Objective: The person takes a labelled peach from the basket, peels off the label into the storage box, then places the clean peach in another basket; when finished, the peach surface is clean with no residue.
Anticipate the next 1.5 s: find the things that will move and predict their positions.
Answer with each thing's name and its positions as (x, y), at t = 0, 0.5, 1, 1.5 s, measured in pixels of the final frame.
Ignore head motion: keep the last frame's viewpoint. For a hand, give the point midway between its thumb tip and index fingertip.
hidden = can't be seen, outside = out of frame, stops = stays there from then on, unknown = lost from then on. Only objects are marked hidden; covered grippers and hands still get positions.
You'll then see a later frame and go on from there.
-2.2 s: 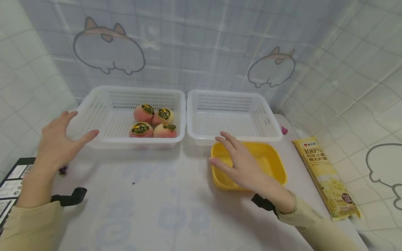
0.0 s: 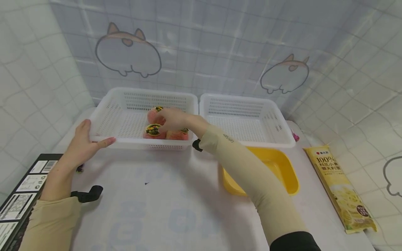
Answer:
right hand: (148, 127) (146, 134) (143, 134) (147, 134)

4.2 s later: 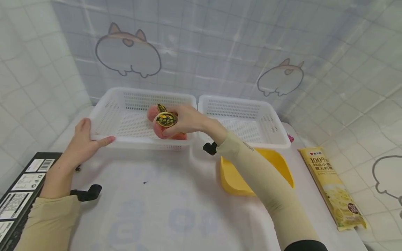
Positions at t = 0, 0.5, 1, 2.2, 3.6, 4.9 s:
pink and yellow peach: hidden (175, 141) (184, 158) (189, 180) stops
black and gold oval label: hidden (178, 136) (187, 153) (191, 177) stops

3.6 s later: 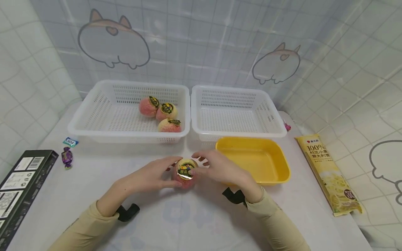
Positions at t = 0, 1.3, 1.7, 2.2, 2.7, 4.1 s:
black and gold oval label: (185, 171) (187, 169) (187, 169) (190, 163) (197, 159) (228, 159)
right hand: (185, 169) (186, 167) (186, 166) (188, 160) (195, 157) (226, 158)

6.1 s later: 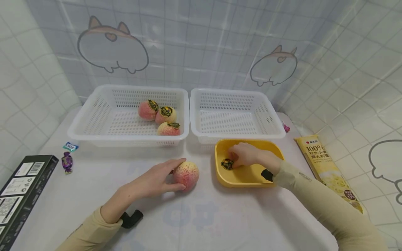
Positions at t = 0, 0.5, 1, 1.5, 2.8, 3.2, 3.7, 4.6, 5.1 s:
pink and yellow peach: (186, 176) (186, 175) (186, 175) (186, 175) (186, 178) (184, 181) (196, 165) (217, 110) (214, 109)
left hand: (179, 175) (179, 175) (179, 175) (178, 175) (145, 148) (82, 123) (78, 125) stops
right hand: (227, 165) (232, 166) (215, 158) (191, 165) (180, 174) (177, 180) (190, 164) (213, 107) (208, 105)

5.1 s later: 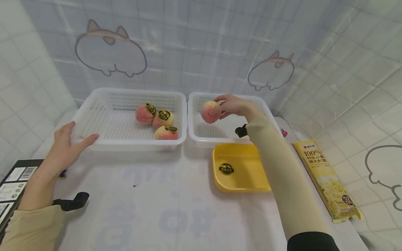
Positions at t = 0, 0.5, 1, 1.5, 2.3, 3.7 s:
pink and yellow peach: (211, 112) (209, 121) (208, 123) (212, 122) stops
right hand: (205, 109) (202, 116) (203, 121) (205, 114) (157, 127) unknown

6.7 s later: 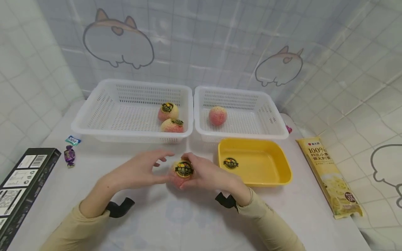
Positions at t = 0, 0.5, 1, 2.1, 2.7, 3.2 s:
black and gold oval label: (183, 169) (183, 169) (184, 170) (206, 165) (222, 160) (247, 161)
left hand: (166, 165) (176, 175) stops
right hand: (175, 175) (180, 168) (180, 166) (201, 163) (218, 158) (244, 159)

